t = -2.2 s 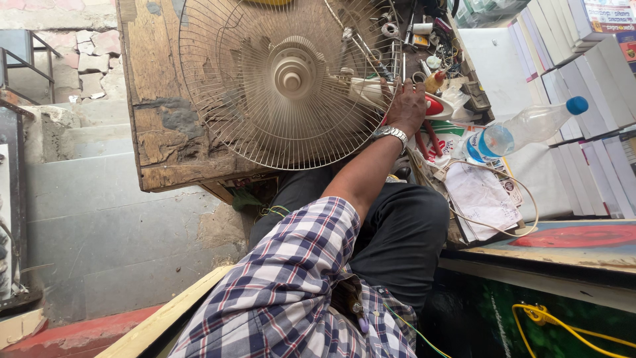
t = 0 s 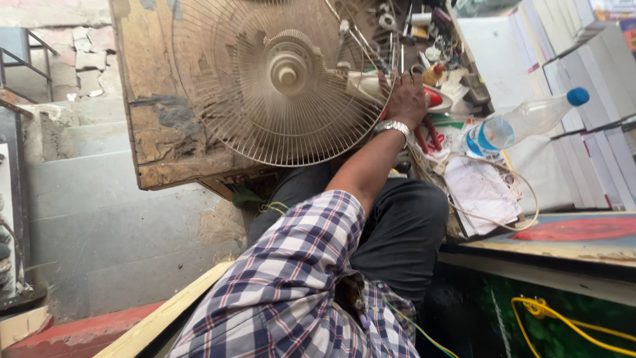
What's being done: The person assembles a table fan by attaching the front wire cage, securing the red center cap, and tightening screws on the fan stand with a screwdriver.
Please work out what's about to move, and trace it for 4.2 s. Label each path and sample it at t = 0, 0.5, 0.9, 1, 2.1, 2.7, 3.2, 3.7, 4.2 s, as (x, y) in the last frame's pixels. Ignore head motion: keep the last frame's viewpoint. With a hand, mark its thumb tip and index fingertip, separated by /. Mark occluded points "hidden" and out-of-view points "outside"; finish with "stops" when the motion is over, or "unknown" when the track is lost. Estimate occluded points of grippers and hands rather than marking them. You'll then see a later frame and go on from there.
left hand: (438, 94)/(424, 71) (420, 154)/(421, 125) (334, 171)/(334, 157) (290, 147)/(288, 139) (184, 77)/(173, 68) outside outside outside (203, 56)/(192, 54)

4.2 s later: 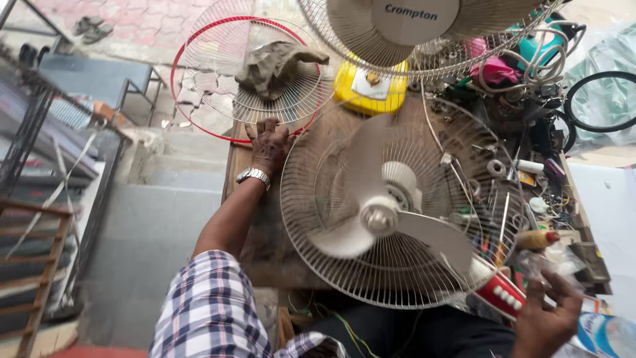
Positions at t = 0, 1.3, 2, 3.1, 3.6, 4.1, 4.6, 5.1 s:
white three-blade table fan: (393, 209) (403, 206) (403, 206) (437, 170) (442, 170) (428, 190) (426, 181) (429, 186)
red plastic rim ring: (244, 80) (251, 156) (247, 157) (248, 157) (244, 152) (239, 150) (239, 130) (215, 131)
white front wire cage: (260, 62) (278, 152) (278, 156) (272, 155) stops
crumpled olive-brown rag: (273, 68) (307, 193) (297, 197) (318, 203) stops
left hand: (298, 135)/(289, 131) (296, 223)/(298, 196) (271, 208)/(269, 199) (242, 201)/(224, 191) (193, 199)/(195, 202) (186, 192)/(186, 197) (188, 174)/(180, 163) (158, 193)/(157, 182)
right hand: (534, 283)/(548, 288) (463, 226)/(468, 216) (465, 236)/(467, 225) (506, 201)/(488, 201) (471, 226)/(468, 205) (481, 234)/(477, 218) (519, 234)/(537, 223) (525, 237)/(534, 223)

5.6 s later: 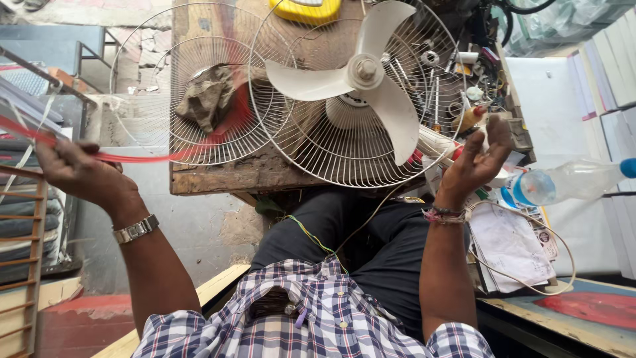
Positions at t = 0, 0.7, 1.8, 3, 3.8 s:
red plastic rim ring: (119, 85) (364, 72) (355, 85) (348, 96) (358, 116)
left hand: (55, 139)/(54, 124) (249, 31)/(248, 29) (249, 47)/(246, 42) (246, 64)/(243, 59) (261, 81)/(247, 61)
right hand: (481, 131)/(503, 120) (482, 98)/(492, 82) (460, 112)/(471, 98) (456, 120)/(465, 106) (461, 129)/(470, 115)

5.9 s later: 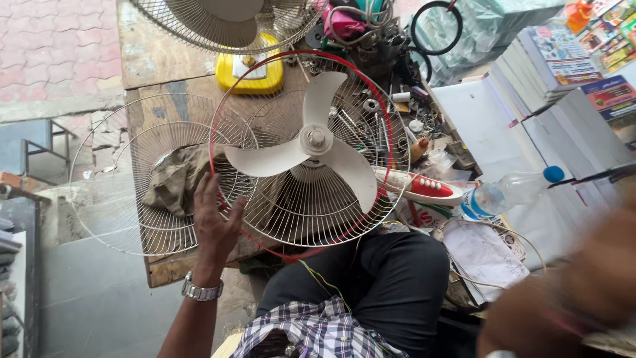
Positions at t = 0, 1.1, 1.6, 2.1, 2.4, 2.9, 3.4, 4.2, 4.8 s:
red plastic rim ring: (302, 155) (305, 151) (308, 152) (307, 150) (307, 141) (308, 147) stops
left hand: (242, 198)/(216, 176) (217, 177)/(211, 169) (217, 172)/(207, 158) (213, 158)/(206, 147) (210, 121)/(208, 115) (212, 119)/(210, 115) (212, 126)/(211, 123) (213, 126)/(206, 126) (212, 164)/(202, 158)
right hand: (548, 192)/(620, 176) (401, 132)/(393, 133) (409, 131)/(408, 124) (405, 139)/(408, 127) (405, 139)/(408, 125) (405, 138)/(407, 127) (404, 141)/(406, 130) (401, 147)/(405, 138) (406, 171)/(411, 159)

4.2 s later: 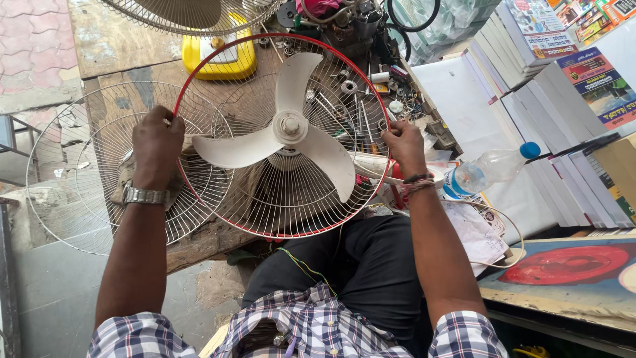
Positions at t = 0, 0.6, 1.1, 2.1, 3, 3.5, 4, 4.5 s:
red plastic rim ring: (283, 136) (282, 136) (303, 164) (284, 144) stops
left hand: (181, 116)/(174, 115) (182, 157)/(172, 150) (200, 191)/(207, 196) (206, 177)/(193, 169) (207, 179)/(175, 155) (183, 145)/(182, 142) (193, 75)/(194, 89) (217, 63)/(214, 68)
right hand: (381, 130)/(385, 120) (387, 154)/(392, 142) (355, 201)/(357, 194) (369, 195)/(367, 189) (381, 152)/(385, 143) (380, 156)/(383, 138) (378, 160)/(383, 139) (377, 136)/(381, 123)

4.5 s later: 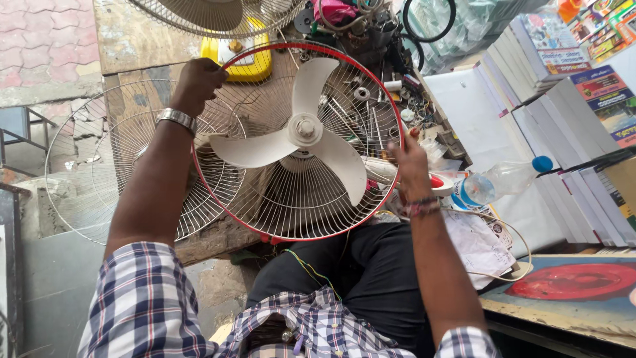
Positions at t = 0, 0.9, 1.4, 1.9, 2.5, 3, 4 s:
white three-blade table fan: (305, 142) (290, 189) (288, 190) stops
red plastic rim ring: (297, 141) (287, 177) stops
left hand: (238, 64)/(234, 69) (212, 115)/(214, 116) (227, 96)/(228, 102) (246, 80)/(249, 89) (279, 86)/(265, 96) (281, 91)/(263, 91) (254, 102)/(241, 99)
right hand: (389, 142)/(393, 130) (372, 127)/(375, 119) (355, 109)/(356, 98) (342, 98)/(344, 103) (332, 97)/(336, 100) (327, 100)/(339, 103) (332, 105)/(344, 102)

